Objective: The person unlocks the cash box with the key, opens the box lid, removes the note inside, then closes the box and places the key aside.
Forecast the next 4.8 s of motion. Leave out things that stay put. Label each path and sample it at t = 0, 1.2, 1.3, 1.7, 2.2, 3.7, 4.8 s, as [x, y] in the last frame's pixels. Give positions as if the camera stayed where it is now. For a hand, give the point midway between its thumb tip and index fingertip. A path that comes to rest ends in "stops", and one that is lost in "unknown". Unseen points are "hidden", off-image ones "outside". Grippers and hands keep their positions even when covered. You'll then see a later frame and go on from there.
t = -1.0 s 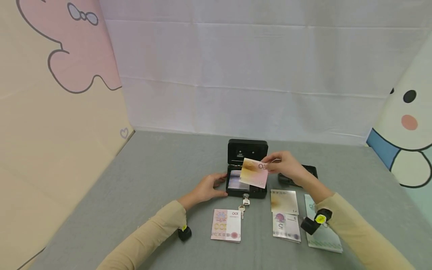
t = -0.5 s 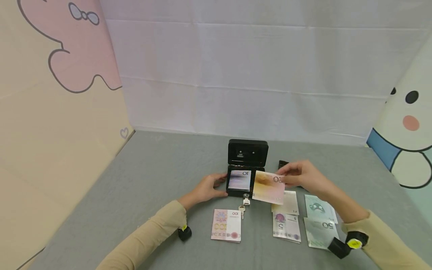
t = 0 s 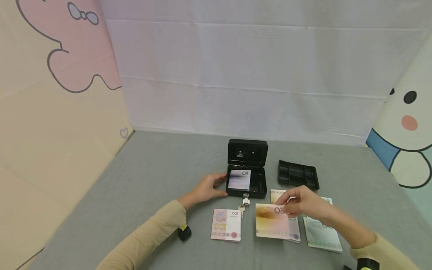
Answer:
orange-pink 20 banknote: [272, 221] [258, 230] stops
right hand: [278, 209] [262, 218] [263, 218] [266, 210] [258, 183] [246, 177] [253, 166]

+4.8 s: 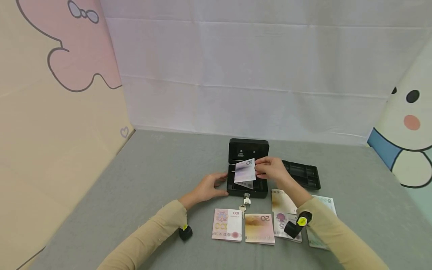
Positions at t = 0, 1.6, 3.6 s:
purple 10 banknote: [245, 172] [296, 211] hidden
right hand: [255, 165] [308, 205] unknown

